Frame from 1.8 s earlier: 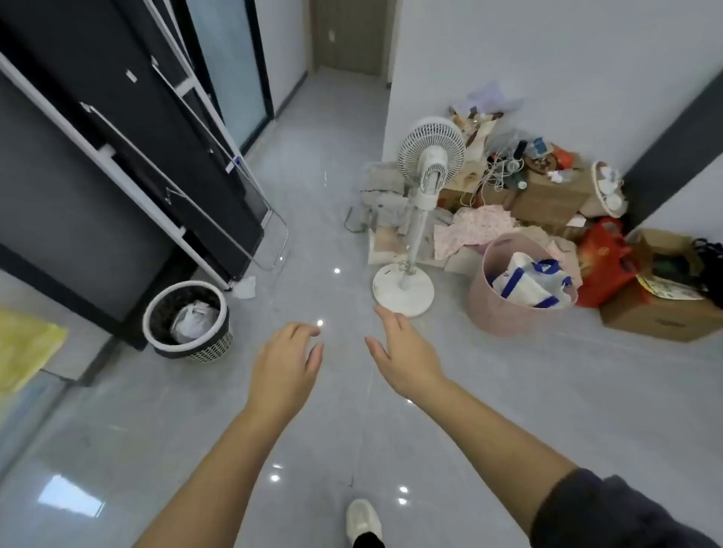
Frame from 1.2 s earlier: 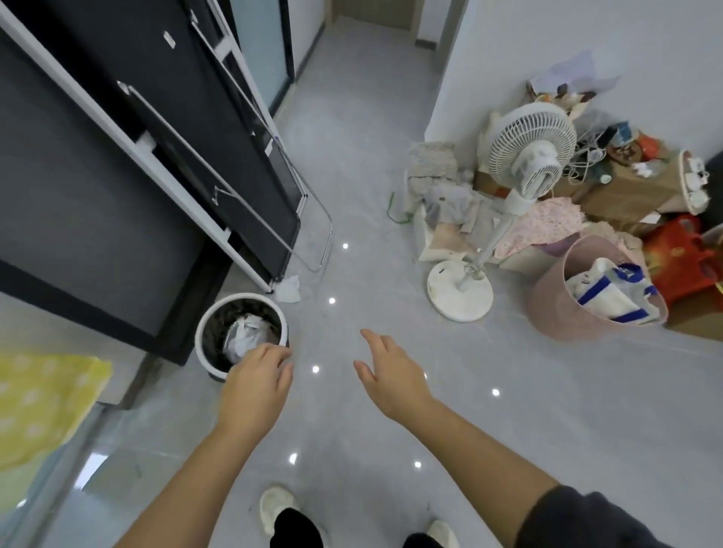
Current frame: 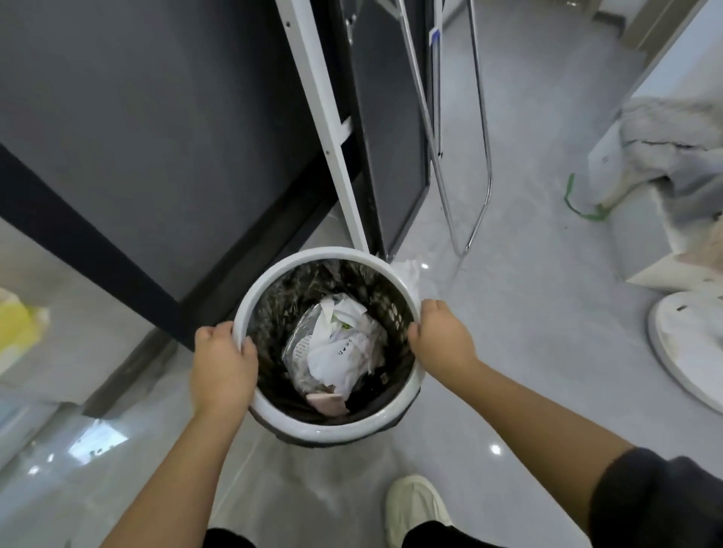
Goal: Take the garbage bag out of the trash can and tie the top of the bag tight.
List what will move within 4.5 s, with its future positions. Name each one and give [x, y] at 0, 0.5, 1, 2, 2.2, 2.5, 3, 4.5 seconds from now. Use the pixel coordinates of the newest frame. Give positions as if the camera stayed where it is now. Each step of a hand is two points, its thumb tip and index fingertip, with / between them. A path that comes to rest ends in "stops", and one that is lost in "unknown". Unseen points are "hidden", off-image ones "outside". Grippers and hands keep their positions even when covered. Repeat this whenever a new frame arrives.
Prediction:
white plastic rim ring: [329, 345] [326, 332] [449, 293] [477, 376] [470, 381] stops
left hand: [245, 338]/[237, 329] [235, 306]/[235, 299] [261, 323]/[232, 303] [246, 337]/[266, 339] [248, 354]/[270, 358] [260, 383]/[273, 390] [241, 357]/[247, 370] [198, 299]/[210, 319]
right hand: [415, 321]/[422, 316] [423, 319]/[428, 318] [527, 336]/[517, 345] [490, 421]/[491, 422] [458, 381]/[457, 385] [417, 359]/[411, 384] [423, 372]/[422, 394] [440, 300]/[432, 308]

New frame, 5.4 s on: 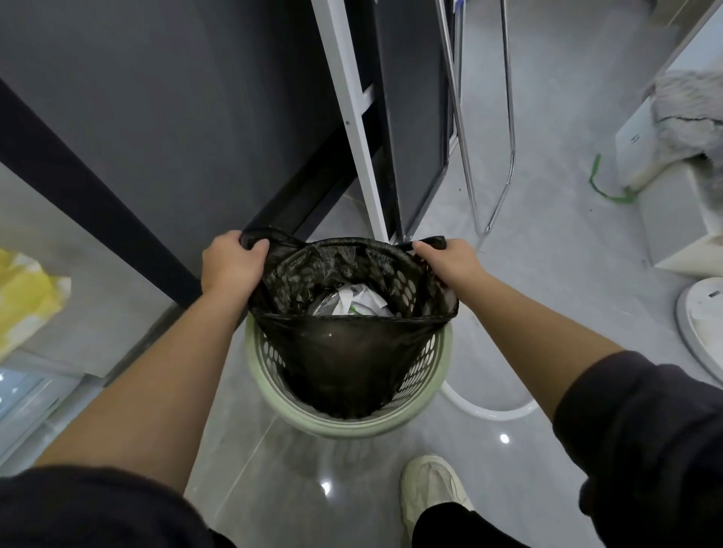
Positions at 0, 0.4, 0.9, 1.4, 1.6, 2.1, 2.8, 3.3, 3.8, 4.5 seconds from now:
black garbage bag: [351, 322] [351, 303] [355, 320] [355, 331] [349, 326] [375, 337] [352, 332] [344, 333] [345, 333] [351, 325]
left hand: [262, 235]/[257, 247] [236, 193]/[243, 215] [299, 330]/[262, 269] [334, 307]/[309, 248] [417, 358]/[406, 254] [394, 297]/[401, 305] [362, 297]/[367, 294] [370, 301]/[360, 284] [360, 264]/[356, 268] [340, 252]/[349, 255]
right hand: [413, 241]/[419, 261] [445, 215]/[443, 240] [433, 308]/[435, 284] [470, 299]/[449, 293] [471, 289]/[458, 284] [453, 317]/[450, 279] [426, 292]/[412, 302] [395, 291]/[384, 286] [357, 298]/[354, 273] [359, 282]/[345, 273]

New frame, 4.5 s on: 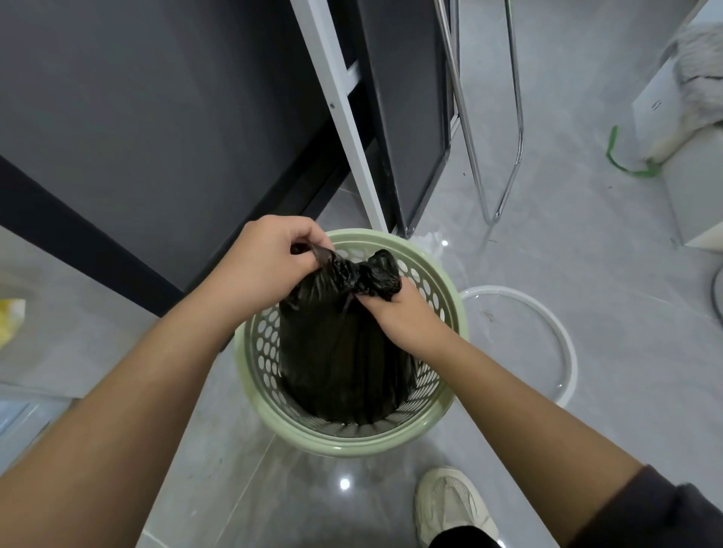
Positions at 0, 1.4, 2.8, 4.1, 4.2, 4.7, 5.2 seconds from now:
black garbage bag: [343, 337] [338, 307] [607, 422] [541, 443] [575, 466] outside outside
light green perforated trash can: [351, 342] [353, 329] [292, 295] stops
left hand: [325, 253]/[335, 256] [265, 333]/[264, 343] [214, 320]/[189, 314] [531, 365]/[565, 325] [590, 384]/[585, 328] [626, 424]/[618, 386] [594, 386]/[625, 379]
right hand: [350, 286]/[335, 277] [346, 226]/[351, 244] [666, 160]/[646, 179] [589, 287]/[593, 319] [579, 264]/[587, 307] [580, 248]/[615, 310] [577, 267]/[614, 325]

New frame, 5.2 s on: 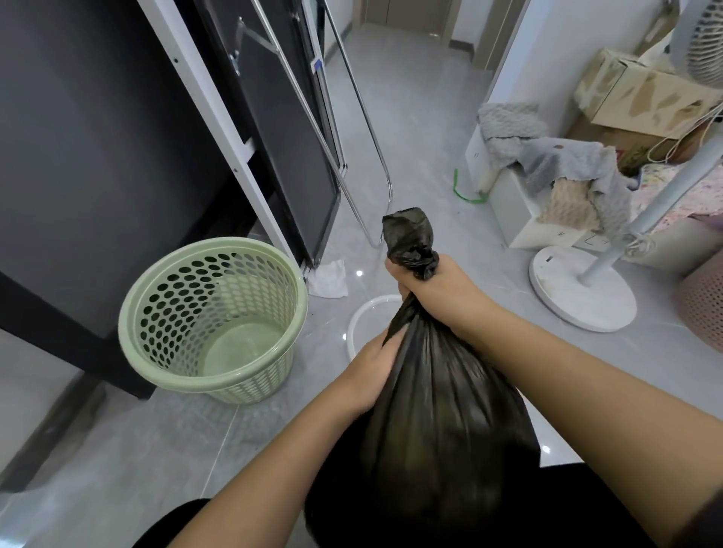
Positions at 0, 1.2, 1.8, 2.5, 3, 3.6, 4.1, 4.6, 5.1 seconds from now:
white plastic rim ring: [382, 328] [382, 328] [382, 328] [382, 328] [382, 328] [382, 328] [382, 328] [382, 328] [416, 304]
black garbage bag: [429, 418] [376, 360] [368, 321] [375, 318] [359, 305] [386, 319] [414, 310] [429, 332] [435, 328]
left hand: [414, 324]/[433, 319] [370, 307]/[363, 305] [382, 261]/[380, 276] [396, 355]/[356, 313] [378, 345]/[336, 299] [359, 318]/[337, 288] [393, 328]/[373, 294] [348, 359]/[336, 366] [360, 312]/[350, 307]
right hand: [387, 258]/[409, 285] [389, 317]/[375, 321] [345, 290]/[349, 287] [373, 263]/[372, 280] [377, 275]/[383, 280] [397, 275]/[407, 280] [416, 280]/[421, 286] [448, 296]/[454, 307] [445, 290]/[454, 303]

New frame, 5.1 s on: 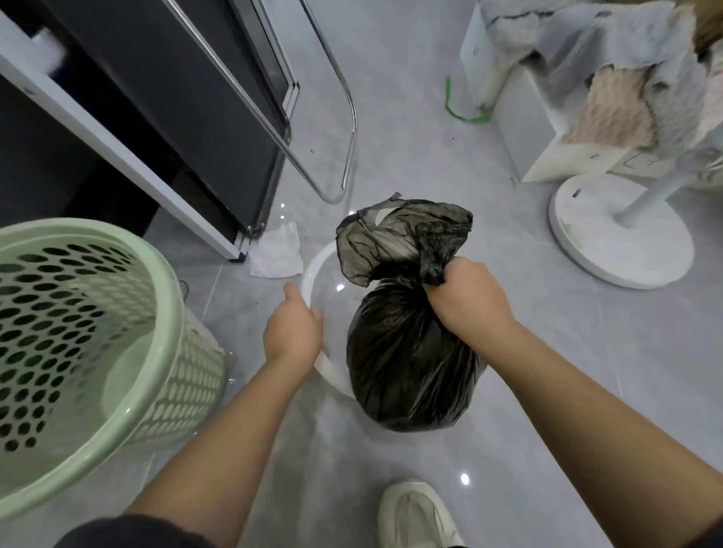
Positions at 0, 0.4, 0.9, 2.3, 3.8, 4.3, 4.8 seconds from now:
white plastic rim ring: [371, 320] outside outside outside stops
black garbage bag: [413, 339] [401, 311] [292, 377] [327, 363] [330, 425] [331, 434] [342, 435]
left hand: [306, 307]/[293, 300] [65, 231]/[70, 218] outside [320, 417]/[283, 341] [306, 388]/[282, 304] [261, 353]/[274, 353] [274, 377]/[277, 381]
right hand: [428, 274]/[443, 296] [389, 185]/[414, 208] [278, 276]/[302, 282] [336, 301]/[346, 327] [317, 359]/[329, 361] [301, 379]/[310, 382] [307, 374]/[306, 383]

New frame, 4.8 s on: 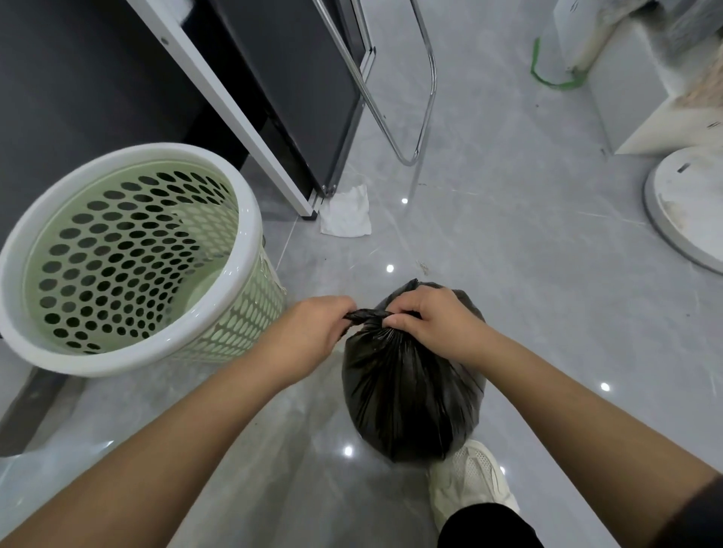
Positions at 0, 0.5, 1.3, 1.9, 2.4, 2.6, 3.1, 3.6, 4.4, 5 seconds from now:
black garbage bag: [412, 375] [411, 375] [416, 365] [422, 369] [420, 369] [421, 368] [426, 355] [434, 357] [425, 365] [423, 366]
left hand: [352, 314]/[354, 318] [353, 303]/[356, 323] [359, 314]/[342, 341] [352, 313]/[354, 301] [350, 292]/[371, 294] [354, 308]/[355, 314] [397, 366]/[374, 379] [375, 318]/[386, 329] [413, 288]/[411, 276] [395, 314]/[395, 301]
right hand: [382, 315]/[380, 324] [371, 323]/[374, 330] [382, 314]/[375, 314] [385, 317]/[382, 320] [382, 322]/[382, 325] [382, 316]/[382, 321] [413, 296]/[400, 308] [431, 302]/[428, 317] [421, 344]/[403, 353] [408, 344]/[395, 347]

